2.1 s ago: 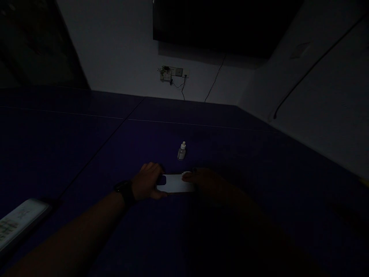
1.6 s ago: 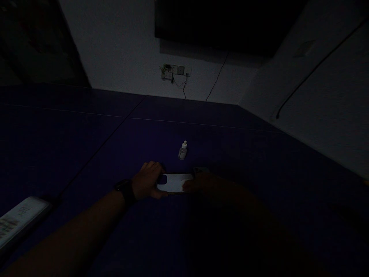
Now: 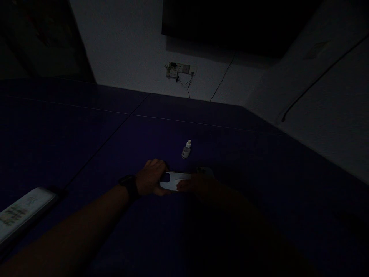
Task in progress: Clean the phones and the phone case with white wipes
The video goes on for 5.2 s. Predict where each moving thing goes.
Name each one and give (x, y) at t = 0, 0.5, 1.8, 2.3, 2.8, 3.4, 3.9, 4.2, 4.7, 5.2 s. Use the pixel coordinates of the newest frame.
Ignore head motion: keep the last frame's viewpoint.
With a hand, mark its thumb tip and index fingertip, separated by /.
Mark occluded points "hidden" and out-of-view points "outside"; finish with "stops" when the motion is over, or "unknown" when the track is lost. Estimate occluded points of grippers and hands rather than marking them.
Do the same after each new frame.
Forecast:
translucent phone case: (177, 182) (177, 182) (177, 182) (177, 180) (177, 179) (172, 191) (179, 205) stops
white wipe: (180, 183) (179, 176) (171, 178) (169, 180) (166, 182) (190, 168) (185, 202) (184, 201) (186, 196) (187, 181)
left hand: (167, 195)/(166, 175) (168, 196)/(167, 175) (168, 196)/(166, 176) (168, 195)/(166, 175) (167, 196)/(166, 175) (166, 173)/(171, 164) (179, 179)/(178, 183) (172, 233)/(180, 168) (175, 263)/(191, 182) (174, 260)/(190, 177)
right hand: (189, 190)/(176, 192) (189, 187)/(175, 184) (185, 187)/(168, 185) unknown

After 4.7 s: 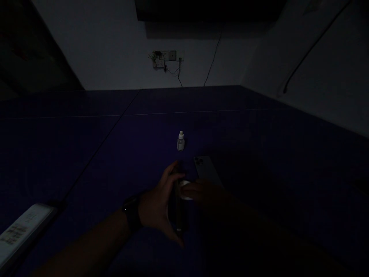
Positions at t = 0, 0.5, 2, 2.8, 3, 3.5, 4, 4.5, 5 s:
white wipe: (185, 189) (185, 174) (186, 174) (185, 187) (184, 184) (184, 188) (184, 183) (184, 185) (184, 193)
right hand: (188, 200)/(178, 200) (184, 188)/(179, 188) (184, 187)/(178, 186) (185, 200)/(180, 200) (184, 202)/(181, 202) (183, 205)/(181, 205) (184, 201)/(181, 200) (184, 201)/(181, 200) (184, 214)/(182, 212)

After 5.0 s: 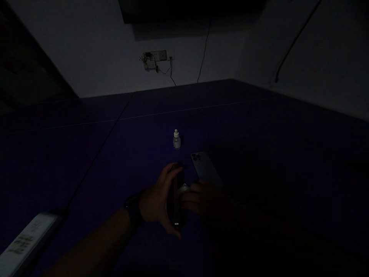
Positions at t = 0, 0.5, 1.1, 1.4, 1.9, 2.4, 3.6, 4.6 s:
translucent phone case: (175, 198) (175, 198) (175, 198) (175, 198) (176, 198) (175, 198) (175, 197) (168, 187)
white wipe: (184, 189) (184, 186) (184, 186) (185, 189) (184, 195) (183, 201) (183, 204) (192, 181)
left hand: (175, 250)/(181, 169) (178, 246)/(182, 169) (178, 246)/(182, 169) (178, 246)/(183, 169) (177, 248)/(183, 170) (176, 248)/(183, 170) (173, 249)/(181, 168) (176, 217)/(176, 171)
right hand: (185, 209)/(183, 208) (185, 206)/(182, 204) (183, 205)/(183, 204) (185, 211)/(184, 210) (185, 215)/(186, 215) (184, 223)/(186, 223) (186, 227)/(181, 226) (199, 191)/(193, 186)

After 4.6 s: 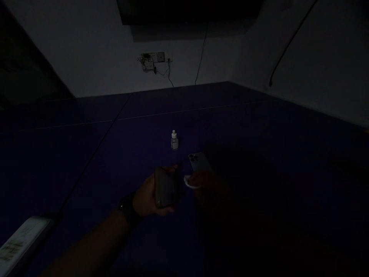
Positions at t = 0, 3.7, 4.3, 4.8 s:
white wipe: (189, 182) (178, 190) (179, 184) (178, 189)
left hand: (173, 218)/(174, 171) (174, 216)/(178, 176) stops
right hand: (196, 192)/(190, 187) (177, 208)/(177, 206) (179, 199)/(178, 200) (178, 206)/(177, 205)

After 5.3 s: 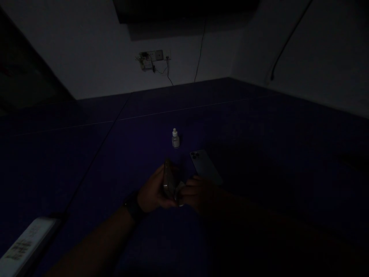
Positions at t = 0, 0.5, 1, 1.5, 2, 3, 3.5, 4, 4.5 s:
translucent phone case: (170, 182) (169, 182) (172, 183) (173, 183) (173, 184) (173, 184) (173, 184) (174, 185) (175, 188)
white wipe: (180, 189) (182, 210) (186, 207) (182, 182) (180, 190) (180, 183) (180, 182) (181, 186) (182, 174)
left hand: (177, 209)/(179, 170) (168, 196)/(161, 153) (178, 228)/(176, 168) (179, 222)/(176, 168) (178, 223)/(176, 169) (177, 224)/(176, 168) (177, 224)/(177, 168) (177, 225)/(177, 169) (176, 234)/(179, 173)
right hand: (182, 205)/(178, 206) (174, 215)/(175, 212) (175, 217)/(175, 211) (189, 191)/(179, 190) (181, 206)/(180, 206) (179, 201)/(178, 200) (180, 199)/(180, 200) (180, 202)/(180, 203) (182, 188)/(178, 189)

